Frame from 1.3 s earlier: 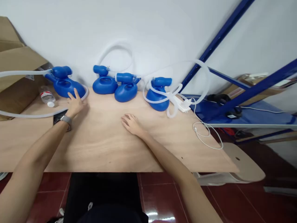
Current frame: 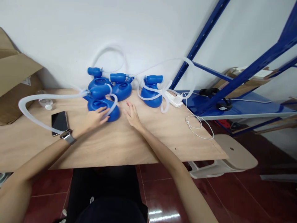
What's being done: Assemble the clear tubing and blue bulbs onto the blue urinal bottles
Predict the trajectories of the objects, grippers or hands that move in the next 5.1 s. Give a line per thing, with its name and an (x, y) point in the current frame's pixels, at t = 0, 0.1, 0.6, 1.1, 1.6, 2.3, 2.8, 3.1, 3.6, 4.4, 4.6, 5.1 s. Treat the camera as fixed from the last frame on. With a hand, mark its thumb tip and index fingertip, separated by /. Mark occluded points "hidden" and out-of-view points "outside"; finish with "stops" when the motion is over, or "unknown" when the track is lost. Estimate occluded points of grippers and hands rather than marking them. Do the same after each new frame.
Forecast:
blue urinal bottle: (104, 109) (112, 114) (121, 118) (119, 117) (117, 118) (118, 119) (117, 119) (117, 119) (116, 120) (119, 115) (118, 116) (109, 119)
blue bulb with handle: (99, 91) (111, 95) (119, 99) (118, 100) (115, 101) (116, 102) (115, 102) (115, 101) (116, 101) (124, 99) (131, 96) (110, 94)
long clear hose: (28, 115) (37, 122) (86, 138) (86, 131) (84, 133) (83, 134) (85, 134) (85, 134) (81, 139) (82, 137) (82, 136) (95, 167)
clear cap with spout tube: (84, 93) (93, 96) (93, 90) stops
white plastic ring: hidden hidden hidden hidden hidden hidden hidden hidden hidden (140, 97) (145, 95) (128, 93)
left hand: (108, 116)/(109, 109) (117, 122)/(119, 115) (116, 100)/(116, 96) (109, 96)/(111, 98) (106, 98)/(106, 102) (107, 100)/(108, 101) (115, 105)/(108, 104) (113, 102)/(103, 103) (108, 109)/(106, 104) (110, 104)/(110, 96) (107, 103)/(107, 97) (104, 98)/(104, 87)
right hand: (124, 110)/(125, 101) (124, 105)/(126, 96) (117, 108)/(119, 94) (117, 107)/(119, 95) (115, 109)/(115, 96) (115, 110)/(115, 96) (112, 110)/(116, 96) (113, 109)/(118, 95) (121, 111)/(118, 91) (133, 102)/(136, 94) (138, 96)/(142, 91) (116, 101)/(127, 88)

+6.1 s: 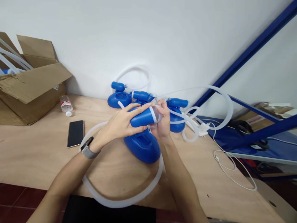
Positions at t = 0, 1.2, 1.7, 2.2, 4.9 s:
blue urinal bottle: (142, 146) (142, 146) (142, 146) (142, 146) (148, 139)
blue bulb with handle: (143, 117) (106, 114) (118, 119) (126, 126) hidden
clear cap with spout tube: (122, 105) (122, 105) (122, 105) (122, 105) (128, 112)
clear lid with strap: (156, 115) (124, 134) (126, 143) stops
white plastic ring: (153, 115) (115, 112) (128, 117) (134, 121) (126, 142)
left hand: (146, 128)/(150, 103) (108, 124)/(108, 109) (119, 129)/(121, 113) (122, 135)/(128, 115) unknown
right hand: (156, 106)/(157, 106) (118, 135)/(117, 133) (125, 125)/(129, 123) (132, 130)/(138, 134) (132, 121)/(135, 118)

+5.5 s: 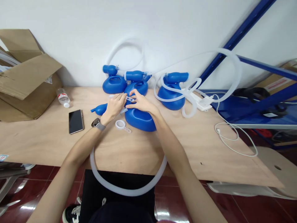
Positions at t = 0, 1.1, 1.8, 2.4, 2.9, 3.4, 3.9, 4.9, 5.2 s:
blue bulb with handle: (100, 110) (100, 110) (100, 110) (100, 112) hidden hidden (112, 90) (125, 97) (128, 98)
clear cap with spout tube: (124, 98) (100, 101) (113, 100) (113, 100) (113, 100) (113, 100) hidden hidden (104, 111)
white plastic ring: hidden (124, 100) hidden hidden hidden (108, 84) (111, 90) (125, 98) (127, 99)
left hand: (124, 98)/(126, 95) (124, 103)/(121, 104) (114, 105)/(109, 105) (112, 111)/(111, 105) unknown
right hand: (127, 108)/(127, 97) (128, 109)/(124, 98) (131, 110)/(126, 99) (128, 109)/(123, 100) (111, 112)/(119, 82) (125, 109)/(125, 86) (128, 98)/(127, 85) (137, 100)/(137, 89) (137, 100)/(136, 90)

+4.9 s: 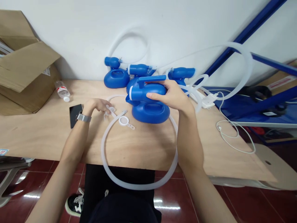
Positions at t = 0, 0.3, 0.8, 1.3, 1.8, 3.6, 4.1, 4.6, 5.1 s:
clear cap with spout tube: hidden (105, 106) (119, 89) (123, 91) (128, 93) (111, 114) stops
white plastic ring: (124, 120) (124, 120) (124, 120) (124, 120) (124, 120) hidden (126, 107) (131, 96) (132, 99)
white plastic ring: (131, 93) (132, 93) (136, 89) (137, 90) (135, 90) (136, 93) stops
right hand: (144, 96)/(143, 84) (143, 95)/(142, 84) (147, 89)/(146, 83) (148, 88)/(147, 86) (147, 87)/(146, 86) (148, 89)/(148, 91) stops

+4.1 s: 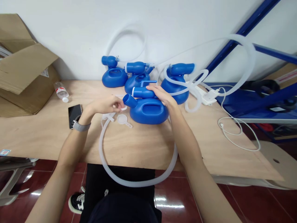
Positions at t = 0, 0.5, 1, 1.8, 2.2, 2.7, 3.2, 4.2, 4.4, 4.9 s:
blue bulb with handle: (144, 92) (145, 92) (145, 92) (145, 92) (144, 93) (144, 92) (144, 92) (142, 91) (140, 90) (138, 89)
clear cap with spout tube: (108, 116) (108, 116) (108, 116) (108, 116) (110, 115) (113, 92) (127, 93) stops
white plastic ring: (123, 107) (127, 95) (129, 98) (130, 98) (127, 98) stops
white plastic ring: (133, 92) (134, 92) (134, 91) (134, 92) (134, 92) (133, 91) (133, 91) (132, 89) (130, 86) hidden
left hand: (122, 111)/(123, 110) (129, 96)/(125, 96) (136, 102)/(135, 91) (140, 103)/(138, 85) (115, 104)/(114, 98) (109, 91)/(111, 94) (130, 97)/(130, 90) (136, 97)/(133, 91) stops
right hand: (145, 86)/(146, 89) (146, 87)/(146, 88) (145, 86)/(145, 88) (145, 86)/(146, 90) (145, 87)/(146, 90) (146, 86)/(146, 89) (145, 85)/(146, 89) (142, 87)/(143, 85) (136, 100)/(140, 83) (134, 97)/(138, 83)

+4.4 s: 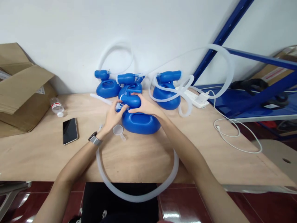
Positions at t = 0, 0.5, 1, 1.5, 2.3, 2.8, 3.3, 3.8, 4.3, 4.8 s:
blue bulb with handle: (131, 100) (130, 100) (131, 101) (132, 99) (133, 96) (131, 96) (127, 101) (125, 107) (125, 100) (121, 96)
clear cap with spout tube: (116, 105) (115, 106) (116, 107) (90, 104) stops
clear lid with strap: (118, 130) (118, 130) (118, 130) (118, 130) (96, 119) (94, 96) (100, 98) (105, 103) (110, 99) (110, 98)
white plastic ring: (121, 98) hidden hidden hidden (124, 95) (114, 94) (109, 97) (104, 101) hidden hidden
left hand: (126, 106)/(123, 103) (126, 107)/(123, 102) (124, 108)/(123, 103) (109, 134)/(112, 124) (98, 123)/(100, 117) (102, 93)/(97, 97) (94, 95)/(113, 93) (128, 111)/(116, 78) (117, 103)/(121, 85) (117, 96)/(117, 94)
right hand: (128, 111)/(131, 94) (126, 108)/(130, 94) (126, 110)/(130, 94) (125, 109)/(131, 94) (130, 105)/(133, 89) (130, 106)/(131, 85) (123, 117)/(128, 91) (120, 119)/(119, 100) (125, 116)/(122, 93) (129, 107)/(136, 80)

